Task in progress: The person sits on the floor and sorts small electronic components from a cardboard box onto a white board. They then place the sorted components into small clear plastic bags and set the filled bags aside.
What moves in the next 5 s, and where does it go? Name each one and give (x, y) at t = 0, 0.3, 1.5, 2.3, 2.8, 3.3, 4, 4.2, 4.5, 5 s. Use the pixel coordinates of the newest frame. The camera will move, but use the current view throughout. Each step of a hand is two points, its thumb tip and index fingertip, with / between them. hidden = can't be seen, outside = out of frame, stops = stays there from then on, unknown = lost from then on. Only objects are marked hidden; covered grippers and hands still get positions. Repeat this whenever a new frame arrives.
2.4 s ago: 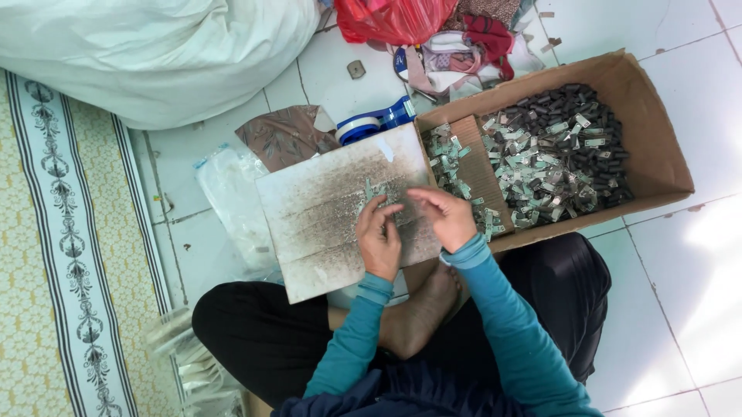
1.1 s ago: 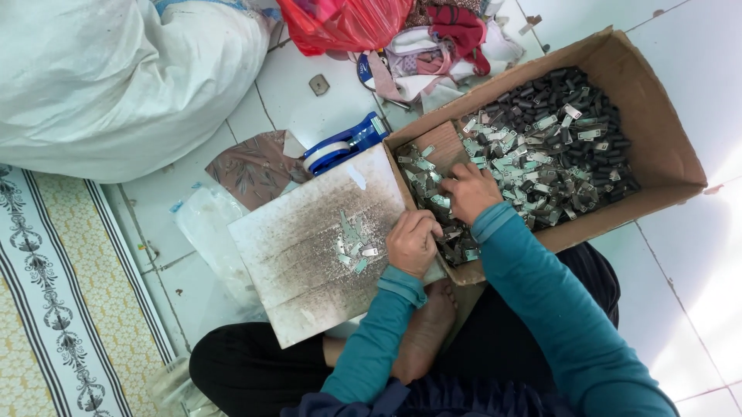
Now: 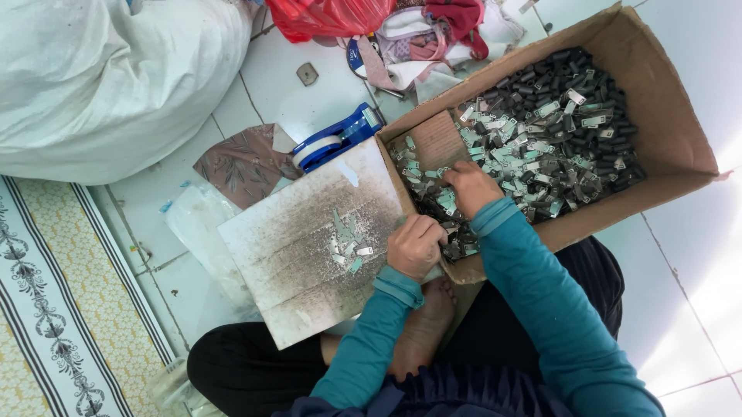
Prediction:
left hand: (433, 220)/(438, 245) (431, 220)/(441, 243) (431, 175)/(454, 178) (434, 176)/(444, 170) (463, 190)/(458, 170) (455, 190)/(452, 171) (441, 180)/(449, 168) (434, 175)/(449, 167) (429, 174)/(441, 162) (447, 180)/(448, 165)
right hand: (456, 183)/(447, 182) (457, 178)/(452, 174) (470, 181)/(469, 173) (488, 175)/(488, 169) (478, 187)/(471, 180) (476, 180)/(470, 176) (466, 193)/(473, 189) (465, 199)/(478, 193) (484, 180)/(486, 180) (474, 182)/(475, 175)

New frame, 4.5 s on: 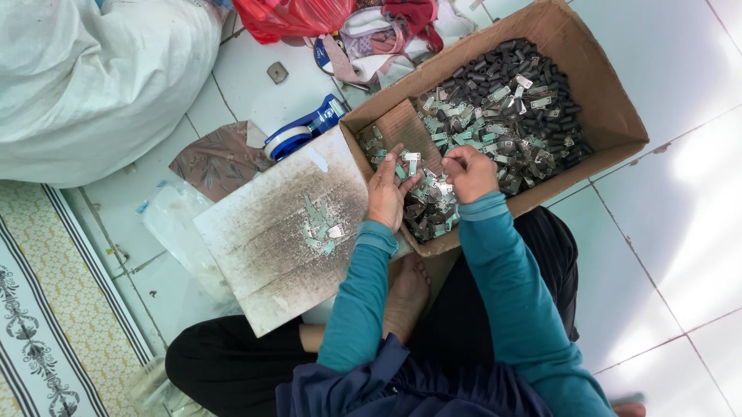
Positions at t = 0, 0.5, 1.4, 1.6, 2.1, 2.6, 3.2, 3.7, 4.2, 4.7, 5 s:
small clear plastic bag: hidden hidden hidden hidden hidden hidden hidden hidden (214, 264) (177, 300) (195, 355)
handful of small silvery components: (408, 164) (412, 166) (388, 201) (343, 228) (324, 245) (306, 247) stops
left hand: (389, 155)/(401, 145) (407, 161)/(408, 147) (385, 210)/(376, 187) (341, 239)/(332, 218) (318, 260)/(307, 239) (290, 267)/(284, 248) (227, 285)/(230, 267) (214, 283)/(197, 272) (207, 272)/(188, 271) (145, 311)/(152, 300) (97, 394)/(117, 378)
right hand: (443, 161)/(444, 161) (433, 163)/(433, 156) (426, 173)/(431, 169) (425, 176)/(431, 171) (322, 245)/(326, 237) (329, 235)/(327, 232) (281, 259)/(275, 254) (207, 308)/(200, 305) (213, 307)/(212, 305) (217, 308)/(217, 305) (222, 295)/(220, 290)

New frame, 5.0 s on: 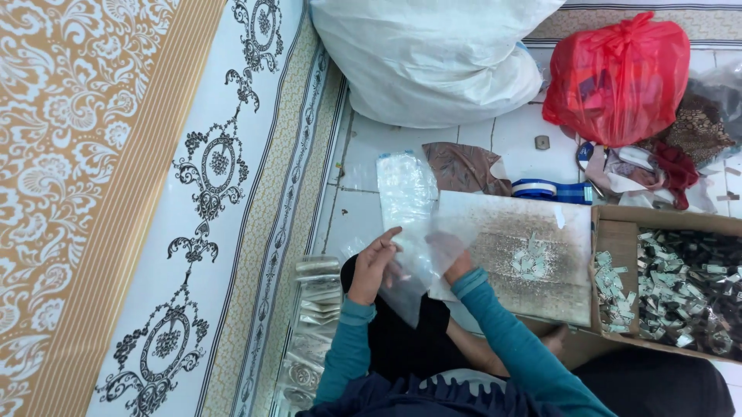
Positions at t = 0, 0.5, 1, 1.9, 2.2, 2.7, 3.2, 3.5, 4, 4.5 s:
small clear plastic bag: (415, 269) (420, 319) (433, 296) (473, 278) (492, 280) (501, 269) (499, 263) (500, 258) (496, 255) (511, 262)
left hand: (392, 245)/(402, 245) (404, 291)/(406, 296) (408, 276)/(408, 276) (472, 279)/(480, 254) (470, 274)/(483, 252) (482, 258)/(494, 244) (487, 254)/(497, 252) (487, 251)/(497, 244) (483, 245)/(496, 233) (486, 252)/(510, 233)
right hand: (432, 245)/(427, 240) (476, 294)/(473, 267) (496, 290)/(499, 260) (475, 290)/(481, 267) (507, 275)/(506, 255) (521, 241)/(531, 242) (530, 246)/(536, 237) (539, 250)/(552, 228) (530, 240)/(532, 229) (517, 257)/(518, 253)

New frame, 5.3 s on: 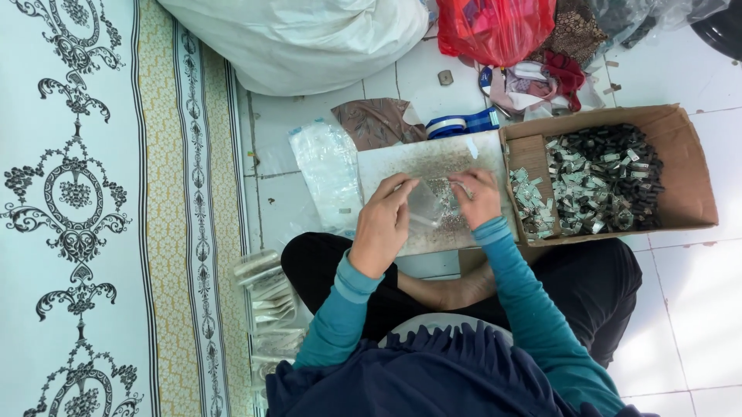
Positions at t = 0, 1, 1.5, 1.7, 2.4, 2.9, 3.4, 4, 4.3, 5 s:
small clear plastic bag: (424, 206) (433, 208) (413, 212) (418, 212) (430, 210) (436, 207) (416, 199) (430, 205) (420, 199) (440, 215)
left hand: (400, 199)/(415, 177) (418, 202)/(427, 184) (385, 212)/(402, 187) (389, 211)/(409, 188) (406, 205)/(422, 183) (414, 201)/(424, 181) (385, 204)/(402, 175) (411, 198)/(423, 177) (393, 202)/(405, 174) (427, 207)/(437, 188)
right hand: (453, 183)/(450, 174) (449, 203)/(451, 195) (466, 189)/(462, 180) (466, 189)/(465, 182) (466, 197)/(468, 192) (447, 196)/(447, 189) (442, 208)/(446, 205) (446, 192)/(447, 188) (461, 211)/(460, 205) (455, 201)/(452, 196)

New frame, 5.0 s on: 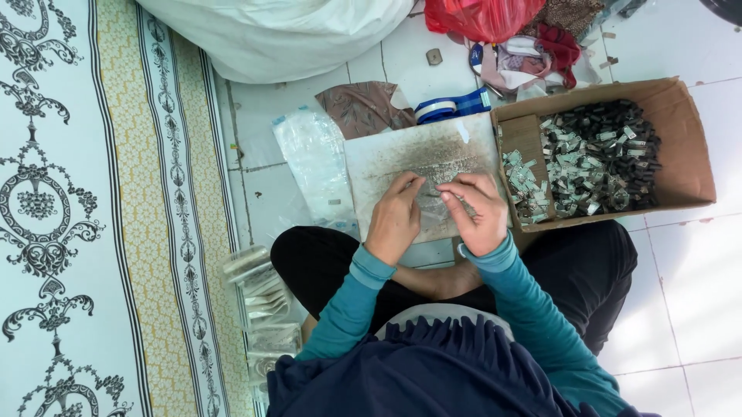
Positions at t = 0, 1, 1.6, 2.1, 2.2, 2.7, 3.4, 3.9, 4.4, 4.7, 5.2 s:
left hand: (415, 197)/(424, 177) (414, 190)/(423, 168) (395, 195)/(409, 165) (413, 194)/(422, 170) (413, 193)/(422, 170) (403, 203)/(418, 170) (414, 194)/(421, 173) (402, 198)/(417, 164) (404, 195)/(413, 169) (406, 193)/(412, 166) (401, 200)/(414, 167)
right hand: (444, 191)/(440, 185) (455, 178)/(459, 170) (451, 193)/(448, 187) (461, 178)/(457, 167) (444, 186)/(440, 172) (449, 190)/(451, 175) (447, 178)/(448, 170) (454, 180)/(453, 174) (458, 178)/(463, 172) (464, 180)/(465, 171) (465, 170)/(466, 156)

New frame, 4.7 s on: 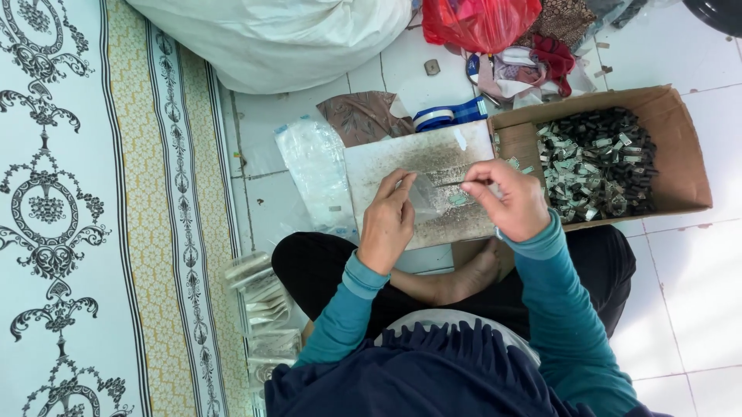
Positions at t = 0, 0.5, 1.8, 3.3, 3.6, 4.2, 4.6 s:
small clear plastic bag: (428, 199) (425, 200) (428, 195) (426, 189) (422, 192) (423, 190) (414, 181)
left hand: (405, 198)/(411, 172) (399, 203)/(411, 171) (404, 196)/(412, 168) (403, 191)/(413, 163) (398, 191)/(404, 163) (397, 189)/(405, 163) (385, 182)/(392, 152)
right hand: (461, 185)/(463, 176) (464, 177)/(465, 163) (454, 197)/(454, 192) (460, 201)/(463, 196) (460, 208)/(462, 201) (450, 190)/(455, 183) (413, 218)/(434, 159)

